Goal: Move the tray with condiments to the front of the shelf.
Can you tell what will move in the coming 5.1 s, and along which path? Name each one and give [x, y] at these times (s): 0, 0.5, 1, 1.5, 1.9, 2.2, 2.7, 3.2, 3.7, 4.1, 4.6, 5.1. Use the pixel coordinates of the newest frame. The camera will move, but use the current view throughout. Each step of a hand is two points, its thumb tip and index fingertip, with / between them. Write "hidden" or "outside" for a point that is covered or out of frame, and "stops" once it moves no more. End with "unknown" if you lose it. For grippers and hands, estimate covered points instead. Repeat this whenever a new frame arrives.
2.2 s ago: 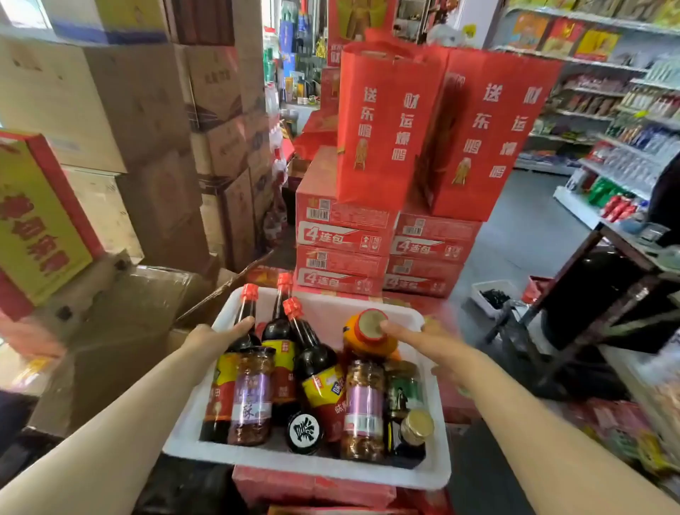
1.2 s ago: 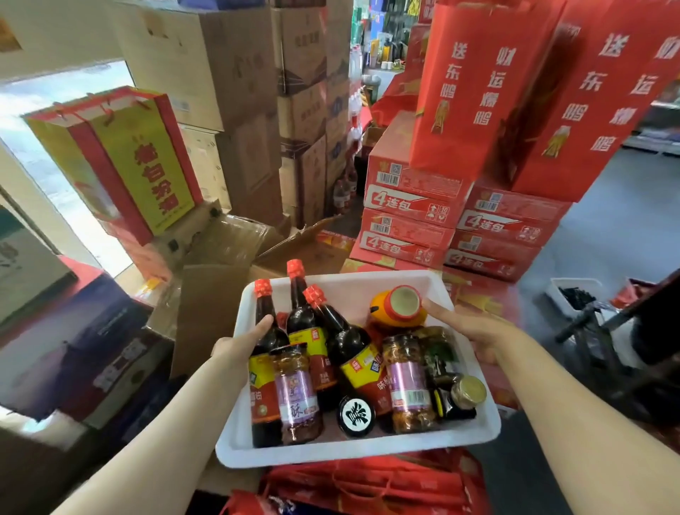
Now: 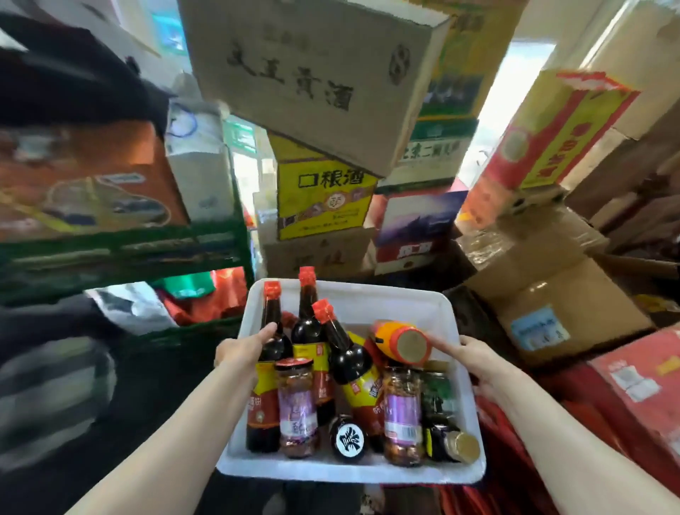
white tray of soy sauce bottles and jars: [351, 380] [172, 451] outside outside outside outside outside hidden hidden hidden hidden hidden
left hand: [280, 321]/[253, 352] outside outside outside outside outside unknown
right hand: [420, 336]/[430, 345] [189, 365]/[219, 358] outside/[32, 441] outside outside outside outside unknown

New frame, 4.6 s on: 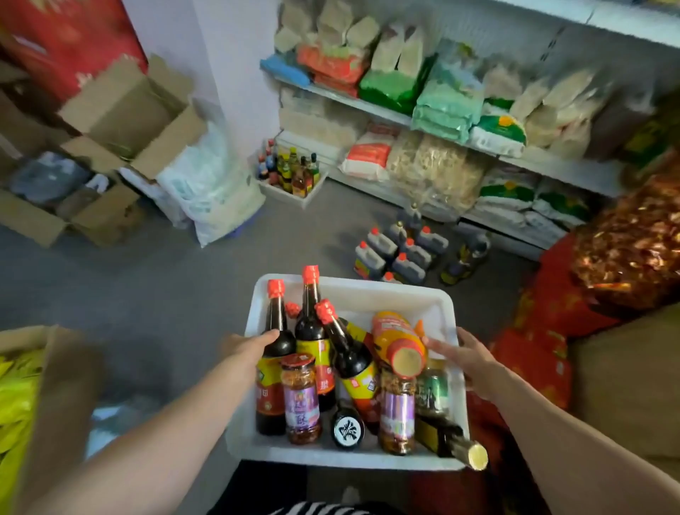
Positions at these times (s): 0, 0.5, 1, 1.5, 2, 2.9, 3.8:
white tray of soy sauce bottles and jars: [348, 372] [323, 213] [333, 154] [342, 148] [349, 174] [348, 195] [348, 198]
left hand: [282, 328]/[261, 342] [282, 182]/[265, 192] [298, 131]/[290, 137] [318, 130]/[307, 137] [327, 159]/[322, 161] [327, 182]/[321, 186] [326, 186]/[321, 189]
right hand: [420, 333]/[445, 326] [379, 199]/[393, 199] [372, 136]/[392, 150] [372, 136]/[386, 152] [378, 174]/[383, 171] [373, 185]/[383, 193] [371, 191]/[381, 199]

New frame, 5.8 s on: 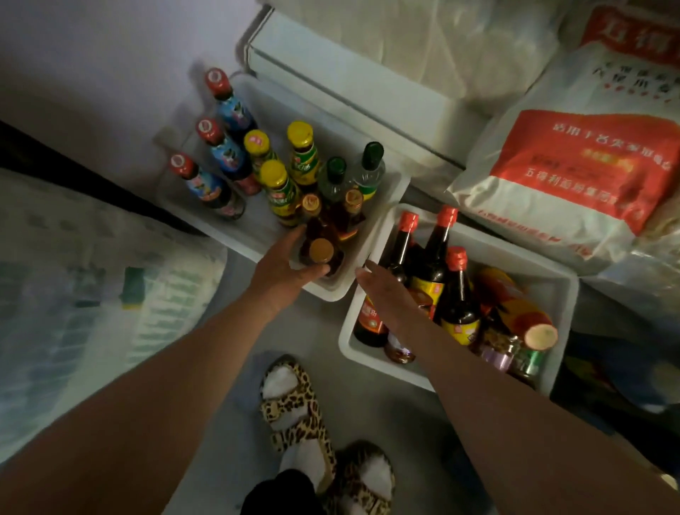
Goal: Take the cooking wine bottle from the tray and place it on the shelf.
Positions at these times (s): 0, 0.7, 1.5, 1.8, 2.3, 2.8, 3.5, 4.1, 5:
left hand: [328, 266]/[305, 226] [326, 263]/[327, 232] unknown
right hand: [361, 271]/[366, 262] [327, 274]/[344, 243] unknown

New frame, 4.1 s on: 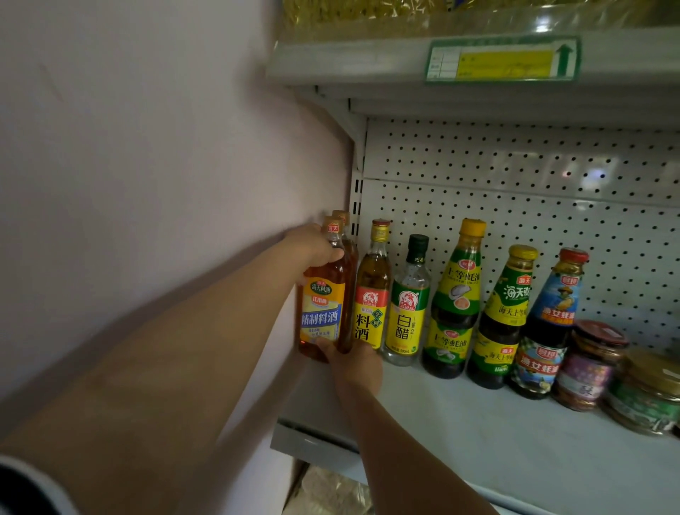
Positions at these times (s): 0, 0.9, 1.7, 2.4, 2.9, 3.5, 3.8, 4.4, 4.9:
cooking wine bottle with blue and orange label: [324, 295] [332, 286] [336, 282] stops
left hand: [347, 256]/[330, 245] [349, 247]/[335, 241] [331, 316]/[317, 294] outside outside outside outside outside outside
right hand: [318, 337]/[337, 344] [332, 326]/[349, 347] [342, 378]/[361, 369] outside outside outside outside outside outside

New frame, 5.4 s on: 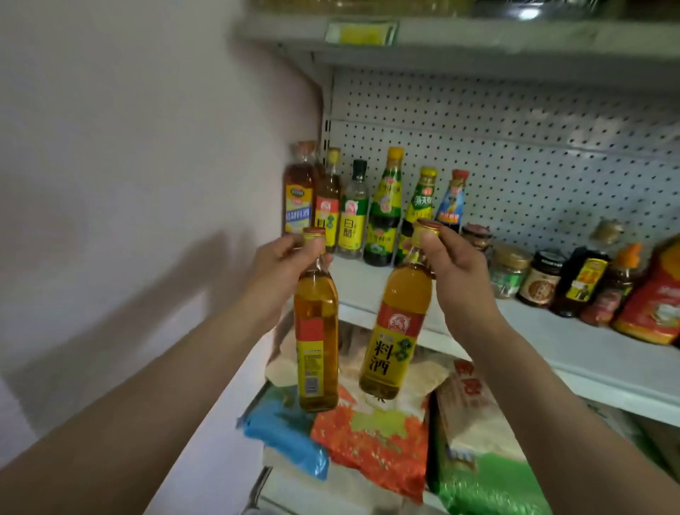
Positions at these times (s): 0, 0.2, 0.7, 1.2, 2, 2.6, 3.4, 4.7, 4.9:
cooking wine bottle with yellow and red label: [316, 327] [317, 258] [312, 222] [315, 226] [329, 219] [342, 157] stops
cooking wine bottle with yellow and red label: [399, 315] [392, 257] [373, 231] [369, 234] [377, 237] [358, 235] [322, 224] [334, 214] [333, 215]
left hand: [321, 245]/[323, 244] [322, 173]/[323, 181] [332, 160]/[321, 162] [323, 203]/[311, 189] [335, 254]/[320, 237] [333, 194]/[320, 161] [320, 206]/[324, 150] [331, 195]/[333, 144] [331, 194]/[332, 142]
right hand: [424, 231]/[411, 229] [417, 174]/[403, 179] [388, 175]/[380, 169] [375, 206]/[374, 201] [359, 252]/[368, 252] [338, 255]/[345, 248] [310, 249]/[326, 242] [327, 239]/[338, 252] [326, 239]/[336, 252]

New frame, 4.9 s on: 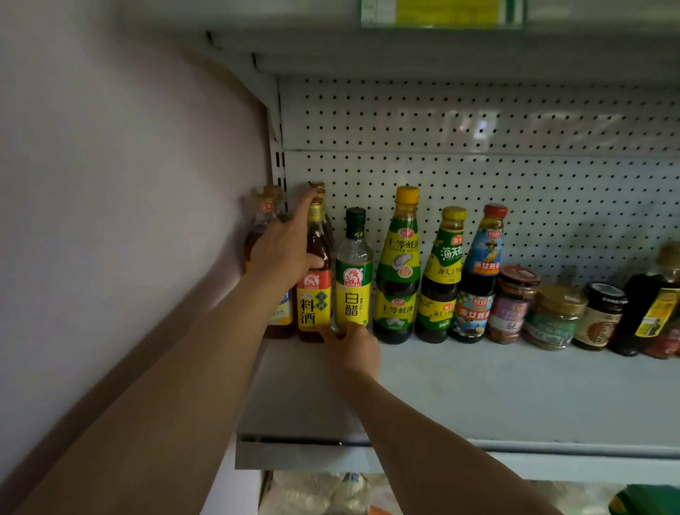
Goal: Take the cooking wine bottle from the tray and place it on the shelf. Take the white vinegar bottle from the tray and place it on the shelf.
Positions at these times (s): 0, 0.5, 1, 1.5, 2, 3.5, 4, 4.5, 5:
white vinegar bottle with green cap: hidden hidden hidden outside outside outside outside outside [417, 377]
white vinegar bottle with green cap: hidden hidden hidden outside outside outside outside outside [552, 392]
left hand: [321, 263]/[310, 189] [337, 295]/[302, 237] outside/[300, 501] outside outside outside outside outside [441, 257]/[420, 252]
right hand: [321, 324]/[336, 335] [372, 355]/[383, 331] outside/[405, 450] outside outside outside outside outside [535, 266]/[517, 277]

